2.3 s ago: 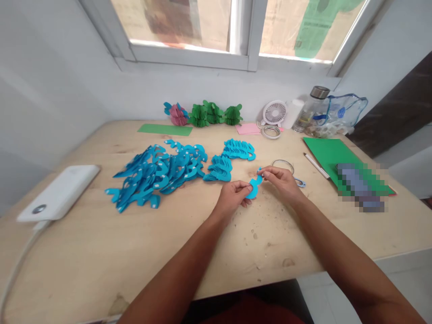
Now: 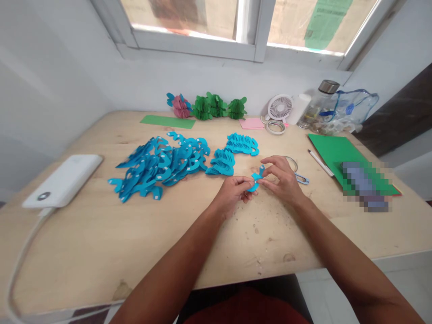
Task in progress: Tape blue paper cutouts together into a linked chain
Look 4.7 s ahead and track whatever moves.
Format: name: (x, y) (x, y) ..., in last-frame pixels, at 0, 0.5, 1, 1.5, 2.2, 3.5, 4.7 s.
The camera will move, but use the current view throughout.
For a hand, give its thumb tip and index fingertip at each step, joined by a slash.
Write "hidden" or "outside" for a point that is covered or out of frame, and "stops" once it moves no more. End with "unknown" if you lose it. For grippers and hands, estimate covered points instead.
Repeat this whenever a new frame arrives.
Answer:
blue thread snips: (300, 178) (300, 178) (300, 178) (300, 178) (300, 178) (300, 178) (289, 169)
right hand: (258, 182)/(263, 179) (258, 184)/(262, 179) (261, 176)/(266, 176) (255, 178)/(258, 186) (258, 178)/(258, 182) (263, 172)/(262, 179) (280, 165)/(279, 169)

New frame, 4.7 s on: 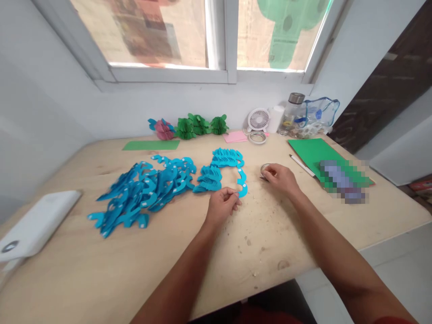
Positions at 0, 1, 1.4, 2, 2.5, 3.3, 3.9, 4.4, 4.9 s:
curved blue paper cutout: (242, 183) (249, 189) stops
blue thread snips: (269, 176) (279, 172) (297, 168) (303, 168) (301, 168) (276, 165) (281, 165) (275, 167) (271, 174)
thin roll of white tape: (270, 170) (270, 170) (270, 170) (273, 172) (267, 173) (243, 175) stops
left hand: (238, 195)/(239, 198) (233, 193)/(234, 190) (262, 193)/(266, 192) (279, 179)/(278, 181) (271, 184)/(271, 188) (249, 187)/(248, 186) (249, 188)/(248, 173) stops
right hand: (264, 172)/(264, 176) (275, 165)/(275, 171) (294, 153)/(292, 154) (308, 149)/(294, 157) (288, 153)/(283, 160) (263, 168)/(259, 172) (263, 170)/(262, 170) (264, 166)/(260, 163) (266, 163)/(257, 179)

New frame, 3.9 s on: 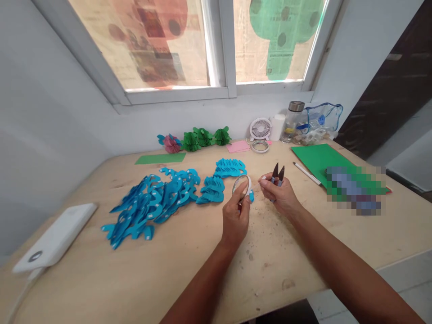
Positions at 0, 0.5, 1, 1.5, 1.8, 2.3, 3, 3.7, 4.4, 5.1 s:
blue thread snips: (277, 176) (273, 178) (267, 185) (265, 183) (265, 182) (265, 182) (266, 186) (266, 187) (263, 183) (262, 183)
right hand: (261, 181)/(261, 181) (263, 176)/(261, 173) (265, 173)/(258, 189) (263, 174)/(256, 189) (263, 175)/(257, 190) (262, 176)/(259, 190) (263, 176)/(257, 191) (262, 178)/(256, 192) (259, 181)/(255, 189) (257, 184)/(261, 194)

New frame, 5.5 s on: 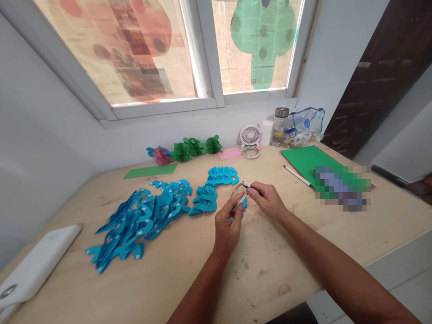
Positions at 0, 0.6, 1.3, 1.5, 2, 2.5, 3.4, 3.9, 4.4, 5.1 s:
thin roll of white tape: (238, 194) (232, 191) (233, 192) (233, 192) (234, 192) (234, 194) (239, 195) (239, 195) (228, 190) (290, 183)
left hand: (244, 207)/(244, 194) (236, 204)/(235, 191) (237, 205)/(235, 192) (238, 205)/(235, 192) (237, 206)/(235, 193) (238, 206)/(237, 193) (242, 207)/(241, 194) (241, 207)/(242, 195) (233, 203)/(228, 189) (290, 179)/(297, 178)

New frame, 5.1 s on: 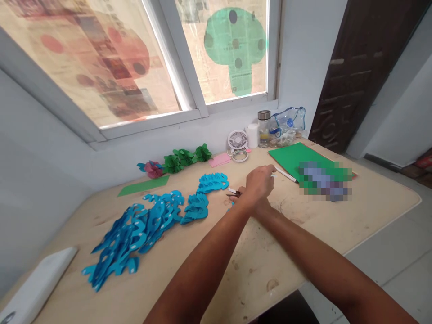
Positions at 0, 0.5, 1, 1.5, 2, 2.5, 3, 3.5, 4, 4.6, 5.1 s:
blue thread snips: hidden hidden (232, 199) (228, 207) (226, 208) (226, 208) (228, 209) (228, 209) (228, 207) (239, 195) (260, 181)
thin roll of white tape: (270, 182) (260, 189) stops
small piece of white tape: hidden hidden (228, 194) (221, 205) (220, 204) (221, 204) (221, 207) (222, 207) (220, 206) (216, 204) (217, 205)
left hand: (272, 178)/(277, 176) (241, 185)/(245, 181) (215, 204)/(216, 198) (221, 207)/(223, 201) (212, 206)/(215, 202) (211, 204)/(212, 200) (215, 209)/(215, 195) (217, 208)/(215, 195) (214, 206)/(209, 195) (214, 205)/(203, 193) (216, 205)/(204, 193)

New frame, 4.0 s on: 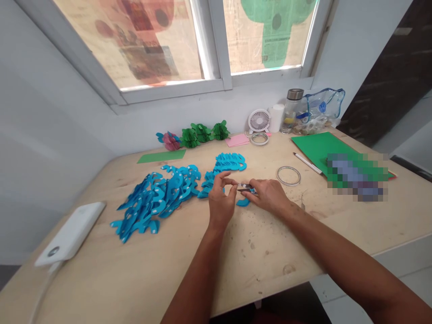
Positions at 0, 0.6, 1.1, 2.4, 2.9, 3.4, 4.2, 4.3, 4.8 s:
blue thread snips: (248, 189) (259, 179) (281, 168) (287, 181) stops
left hand: (235, 186)/(232, 174) (237, 184)/(224, 171) (238, 185)/(226, 171) (243, 188)/(234, 172) (240, 189)/(231, 173) (239, 191)/(231, 174) (239, 188)/(227, 173) (240, 188)/(226, 173) (239, 189)/(224, 170)
right hand: (244, 193)/(251, 189) (255, 181)/(263, 180) (279, 171)/(283, 174) (249, 188)/(247, 192) (254, 185)/(252, 187) (256, 188)/(248, 179) (253, 188)/(245, 180) stops

